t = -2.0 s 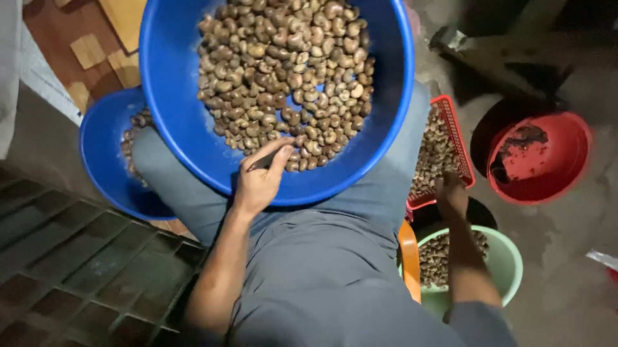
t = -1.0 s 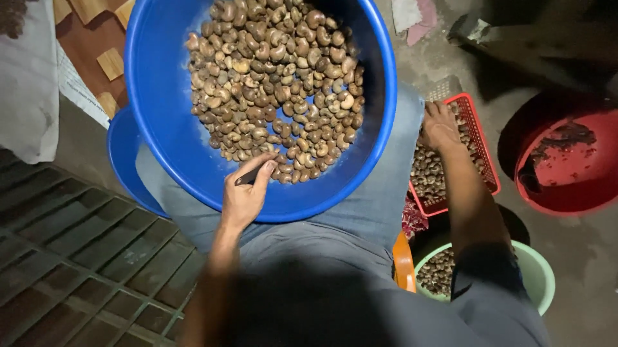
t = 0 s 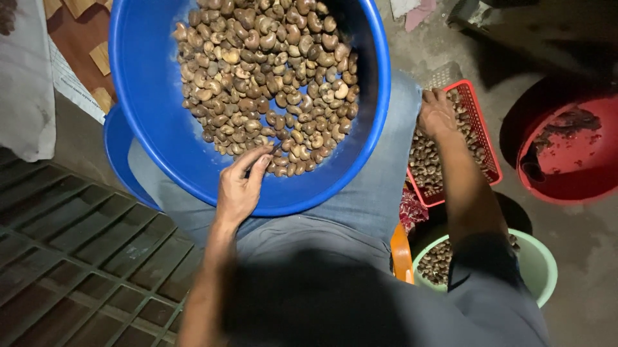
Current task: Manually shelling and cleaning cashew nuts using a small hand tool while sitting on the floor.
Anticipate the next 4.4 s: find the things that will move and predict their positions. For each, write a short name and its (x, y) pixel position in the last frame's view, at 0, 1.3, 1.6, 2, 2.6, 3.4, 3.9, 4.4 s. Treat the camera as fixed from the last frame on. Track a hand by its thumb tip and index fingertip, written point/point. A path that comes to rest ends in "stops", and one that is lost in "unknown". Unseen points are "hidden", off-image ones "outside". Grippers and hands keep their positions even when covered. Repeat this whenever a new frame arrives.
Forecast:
small dark knife: (250, 167) (266, 155) (265, 153) (265, 154) (265, 154) (260, 145) (240, 138) (249, 138)
left hand: (263, 156)/(271, 146) (283, 148)/(289, 138) (281, 143)/(287, 134) (283, 144)/(290, 135) (282, 144)/(289, 137) (275, 135)/(281, 134) (253, 132)/(260, 117) (255, 133)/(273, 119)
right hand: (421, 114)/(419, 102) (415, 121)/(418, 100) (413, 126)/(417, 99) (413, 127)/(417, 97) (419, 115)/(418, 100) (422, 108)/(424, 88) (442, 75)/(439, 45) (361, 81)/(357, 54)

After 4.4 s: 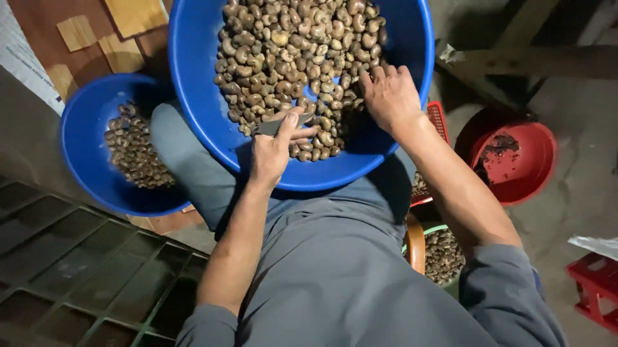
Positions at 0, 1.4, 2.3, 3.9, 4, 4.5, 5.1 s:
small dark knife: (280, 125) (275, 135) (280, 140) (271, 127) (272, 126) (268, 129) (278, 126)
left hand: (292, 118)/(302, 111) (296, 119)/(310, 115) (307, 125)/(316, 116) (269, 116)/(288, 115) (276, 118)/(286, 113) (276, 119)/(285, 116) (291, 118)/(299, 112)
right hand: (372, 89)/(369, 68) (317, 129)/(320, 114) (320, 126)/(317, 124) unknown

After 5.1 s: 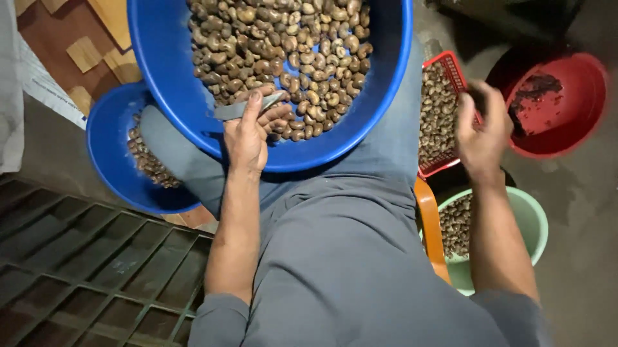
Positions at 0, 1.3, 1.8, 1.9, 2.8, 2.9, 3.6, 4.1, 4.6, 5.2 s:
small dark knife: (246, 107) (245, 115) (248, 118) (248, 118) (244, 127) (245, 126) (246, 125) (250, 123) (247, 121) (253, 110)
left hand: (256, 96)/(267, 89) (262, 98)/(277, 88) (268, 99)/(280, 89) (268, 99)/(279, 88) (268, 103)/(277, 88) (270, 103)/(279, 90) (272, 102)/(282, 90) (277, 103)/(285, 91) (274, 100)/(280, 92) (264, 97)/(277, 89)
right hand: (464, 101)/(468, 89) (298, 92)/(294, 82) (297, 95)/(295, 86) (296, 96)/(294, 87) (294, 100)/(289, 89) (294, 99)/(291, 87) (294, 106)/(294, 90) (295, 104)/(299, 85) (295, 103)/(299, 86) (469, 165)/(469, 169)

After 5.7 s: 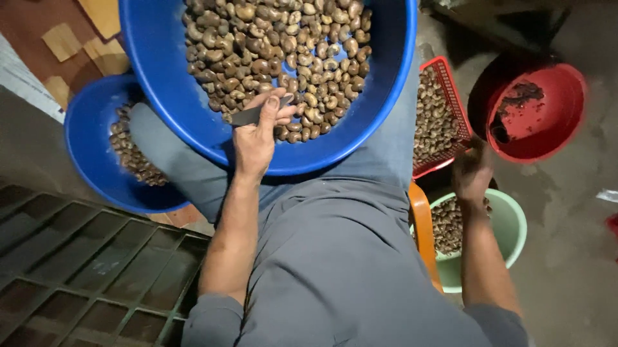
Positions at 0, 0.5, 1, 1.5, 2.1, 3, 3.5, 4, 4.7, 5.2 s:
small dark knife: (257, 113) (261, 109) (252, 113) (253, 119) (257, 124) stops
left hand: (272, 101)/(283, 93) (276, 101)/(285, 91) (264, 99)/(277, 83) (276, 101)/(288, 87) (279, 102)/(289, 89) (281, 104)/(290, 89) (281, 104)/(292, 90) (288, 107)/(298, 94) stops
right hand: (457, 150)/(472, 141) (336, 41)/(326, 18) (304, 82)/(307, 77) (298, 101)/(297, 88) (301, 101)/(298, 84) (302, 99)/(298, 78) (302, 99)/(298, 80) (302, 100)/(300, 80) (302, 105)/(302, 83) (300, 109)/(301, 84)

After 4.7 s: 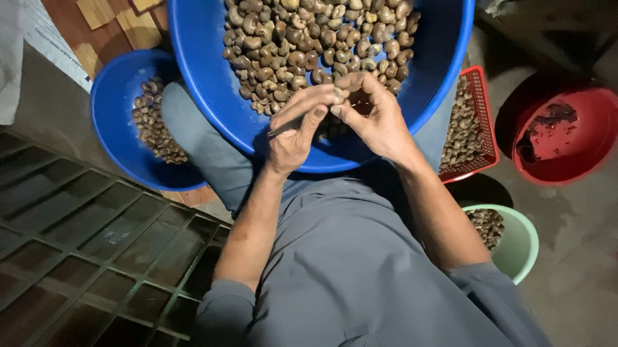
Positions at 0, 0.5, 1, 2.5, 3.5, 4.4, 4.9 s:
small dark knife: (291, 124) (291, 124) (288, 105) (282, 108) (278, 105) (291, 114) (287, 115)
cashew nut: (341, 94) (338, 95) (449, 116) hidden hidden hidden hidden
left hand: (322, 104)/(333, 93) (324, 107)/(331, 97) (302, 94)/(314, 84) (308, 97)/(312, 93) (286, 90)/(296, 76) (305, 99)/(315, 83) (302, 102)/(314, 92)
right hand: (337, 106)/(340, 84) (334, 111)/(339, 85) (441, 123)/(448, 101) (368, 72)/(369, 59) (314, 98)/(321, 83) (315, 91)/(320, 77) (320, 99)/(323, 80)

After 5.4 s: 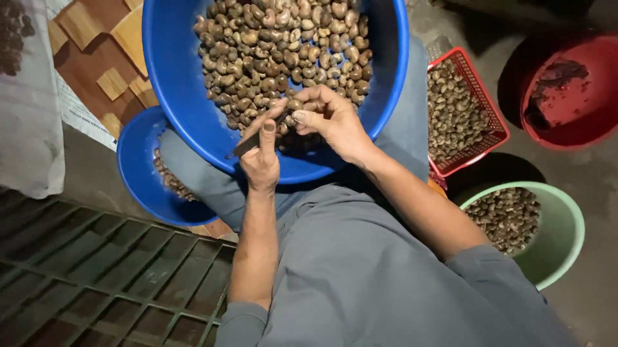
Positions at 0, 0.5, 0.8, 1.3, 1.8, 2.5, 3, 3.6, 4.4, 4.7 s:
left hand: (272, 121)/(281, 107) (277, 122)/(288, 109) (279, 124)/(289, 110) (282, 122)/(292, 111) (283, 124)/(294, 114) (277, 121)/(288, 110) (275, 119)/(284, 110) (263, 115)/(275, 109) (276, 116)/(284, 111) (275, 115)/(282, 111)
right hand: (298, 114)/(298, 96) (302, 115)/(301, 98) (302, 115)/(302, 99) (299, 122)/(302, 100) (302, 121)/(302, 99) (303, 117)/(296, 99) (302, 117)/(298, 96) (485, 155)/(499, 146) (444, 99)/(447, 95) (435, 100)/(440, 87)

